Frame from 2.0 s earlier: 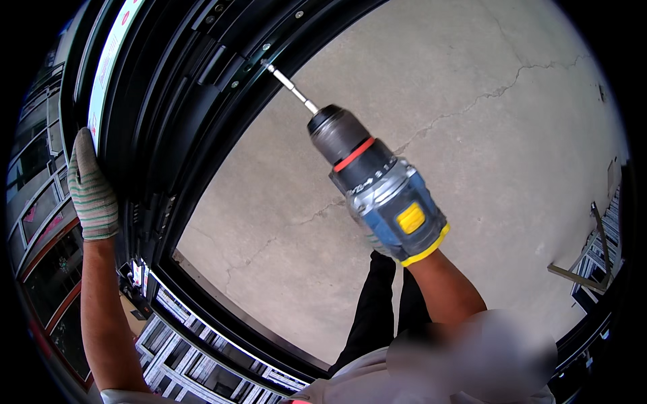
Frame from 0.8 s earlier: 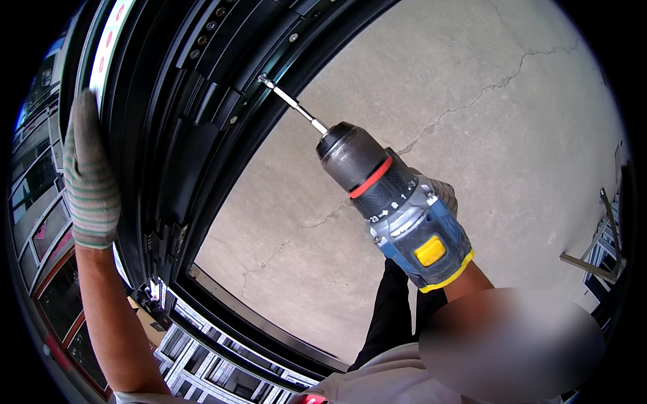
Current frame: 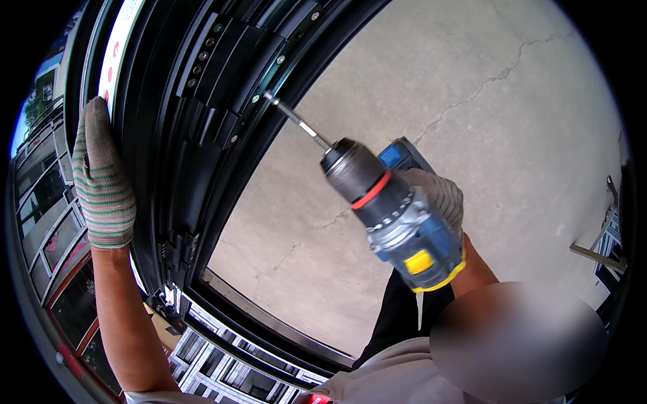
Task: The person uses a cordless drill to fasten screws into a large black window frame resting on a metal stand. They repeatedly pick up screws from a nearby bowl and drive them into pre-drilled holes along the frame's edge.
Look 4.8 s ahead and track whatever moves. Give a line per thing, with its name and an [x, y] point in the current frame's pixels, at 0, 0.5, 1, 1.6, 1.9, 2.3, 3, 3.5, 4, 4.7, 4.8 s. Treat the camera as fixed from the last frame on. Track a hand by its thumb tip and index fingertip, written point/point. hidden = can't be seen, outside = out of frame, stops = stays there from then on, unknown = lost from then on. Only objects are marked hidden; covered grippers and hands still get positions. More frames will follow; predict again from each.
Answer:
blue and yellow cordless drill: [396, 213] [412, 197] [413, 192] [411, 196] [412, 189] [442, 167] [443, 162] [455, 158] [453, 176] [429, 172] [457, 184]
left hand: [108, 139]/[102, 96] [108, 142]/[97, 101] [104, 143]/[92, 101] [104, 152]/[89, 109] [101, 147]/[93, 104] [102, 148]/[91, 107] [103, 153]/[87, 111] [104, 154]/[84, 114] [106, 158]/[82, 114] [111, 139]/[99, 107] [117, 129]/[108, 102]
right hand: [379, 236]/[384, 196] [385, 225]/[390, 175] [385, 223]/[392, 174] [385, 213]/[399, 170] [402, 190]/[407, 161] [414, 198]/[417, 162] [408, 195]/[415, 149] [420, 179]/[407, 175] [424, 175]/[419, 156] [426, 181]/[418, 159] [462, 187]/[447, 174]

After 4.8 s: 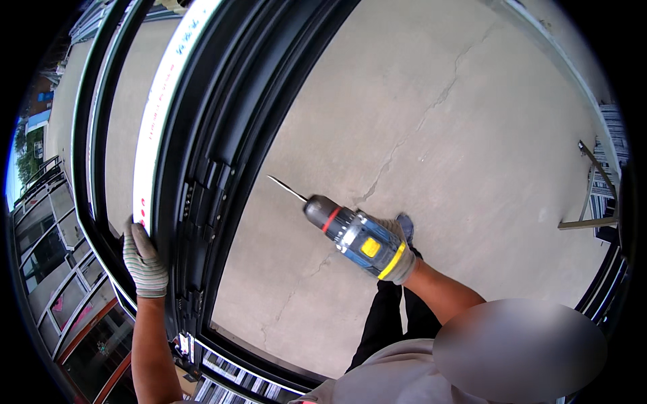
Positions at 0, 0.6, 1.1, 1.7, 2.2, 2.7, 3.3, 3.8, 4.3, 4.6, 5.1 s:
blue and yellow cordless drill: [354, 234] [494, 202] [556, 87] hidden hidden hidden hidden hidden hidden hidden hidden
left hand: [145, 231]/[134, 214] [147, 220]/[148, 213] [164, 146]/[161, 148] outside unknown
right hand: [357, 236]/[347, 229] [481, 223]/[484, 213] [548, 102]/[549, 90] unknown

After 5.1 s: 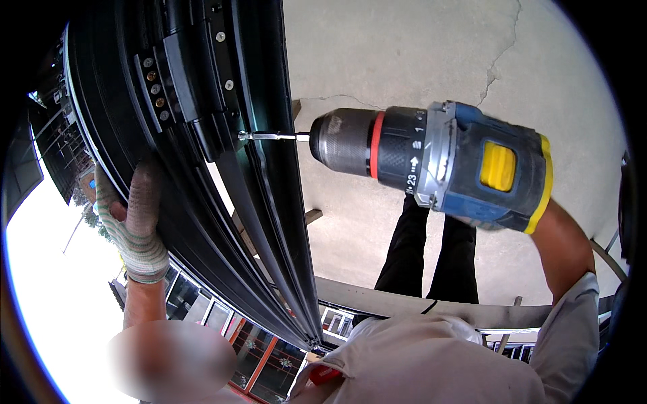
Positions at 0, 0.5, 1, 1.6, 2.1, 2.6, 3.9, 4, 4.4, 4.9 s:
blue and yellow cordless drill: [433, 160] [428, 198] [431, 207] [439, 206] [440, 174] [439, 180] [447, 165] [458, 161] [456, 128] [463, 127]
left hand: [146, 179]/[117, 148] [136, 188]/[122, 158] [137, 187]/[121, 160] [146, 187]/[118, 158] [151, 194]/[118, 165] [144, 206]/[121, 179] [154, 200]/[121, 171] [154, 203]/[120, 174] stops
right hand: [468, 162]/[415, 145] [476, 193]/[424, 172] [474, 209]/[422, 169] [468, 193]/[424, 169] [459, 192]/[434, 135] [444, 175]/[422, 131] [462, 133]/[442, 96] [465, 132]/[441, 89] [462, 151]/[440, 97] [473, 182]/[456, 120]

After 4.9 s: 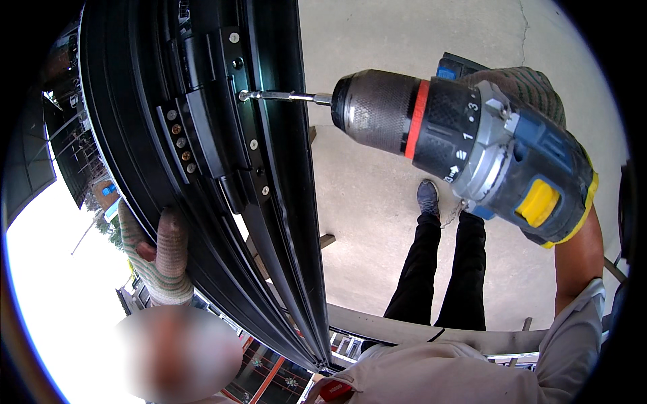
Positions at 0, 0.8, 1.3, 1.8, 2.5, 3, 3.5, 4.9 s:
blue and yellow cordless drill: [475, 144] [480, 135] [476, 162] [485, 97] [482, 58] [490, 63] [486, 62] [515, 310]
left hand: [171, 219]/[139, 186] [172, 219]/[138, 188] [171, 213]/[139, 181] [175, 219]/[145, 184] [179, 227]/[144, 189] [180, 229]/[142, 194] [177, 227]/[142, 192] [163, 160]/[137, 143]
right hand: [486, 199]/[469, 138] [455, 161]/[428, 88] [482, 190]/[465, 106] [513, 141]/[504, 62] [505, 113]/[486, 49] [504, 135]/[483, 68] [501, 125]/[482, 64] [493, 330]/[502, 317]

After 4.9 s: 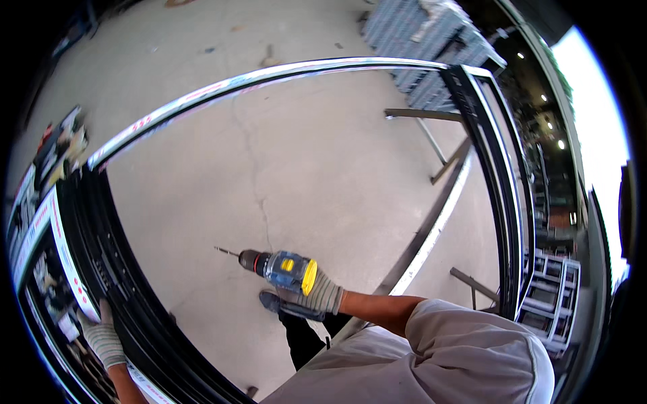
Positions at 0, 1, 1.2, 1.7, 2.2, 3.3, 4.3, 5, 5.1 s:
blue and yellow cordless drill: [280, 271] [408, 294] [446, 260] [473, 216] [469, 180] [440, 114] [431, 114] [425, 125] [425, 124]
left hand: [102, 303]/[84, 302] [400, 297]/[396, 285] [431, 268]/[425, 258] [468, 234]/[465, 225] [475, 193]/[469, 184] [448, 118]/[444, 121] [440, 117]/[436, 120] [429, 132]/[422, 118] [429, 131]/[421, 117]
right hand: [286, 289]/[281, 280] [421, 311]/[418, 282] [466, 286]/[462, 259] [489, 240]/[482, 225] [500, 199]/[499, 192] [465, 123]/[469, 115] [470, 125]/[473, 113] stops

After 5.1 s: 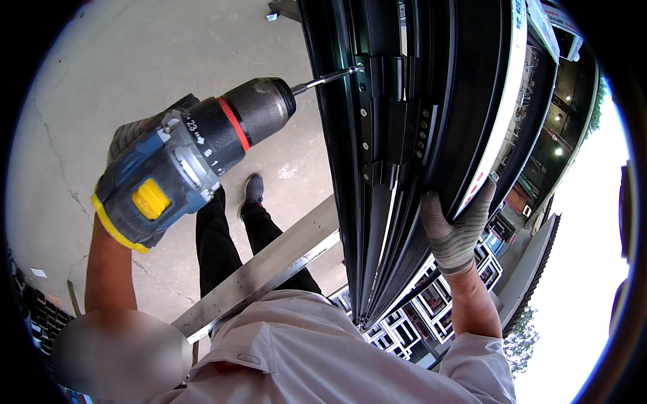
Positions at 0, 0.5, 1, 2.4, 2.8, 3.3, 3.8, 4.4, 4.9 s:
blue and yellow cordless drill: [188, 157] [176, 176] [183, 183] [209, 211] [205, 220] [210, 220] [214, 207] [233, 239] [233, 233]
left hand: [194, 188]/[181, 128] [194, 195]/[187, 137] [199, 203]/[191, 145] [224, 237]/[218, 185] [219, 232]/[210, 176] [207, 230]/[205, 174] [220, 219]/[210, 174] [245, 247]/[242, 210] [244, 250]/[239, 212]
right hand: [430, 195]/[469, 166] [434, 199]/[472, 165] [437, 202]/[474, 167] [439, 199]/[478, 165] [437, 203]/[483, 165] [438, 202]/[478, 167] stops

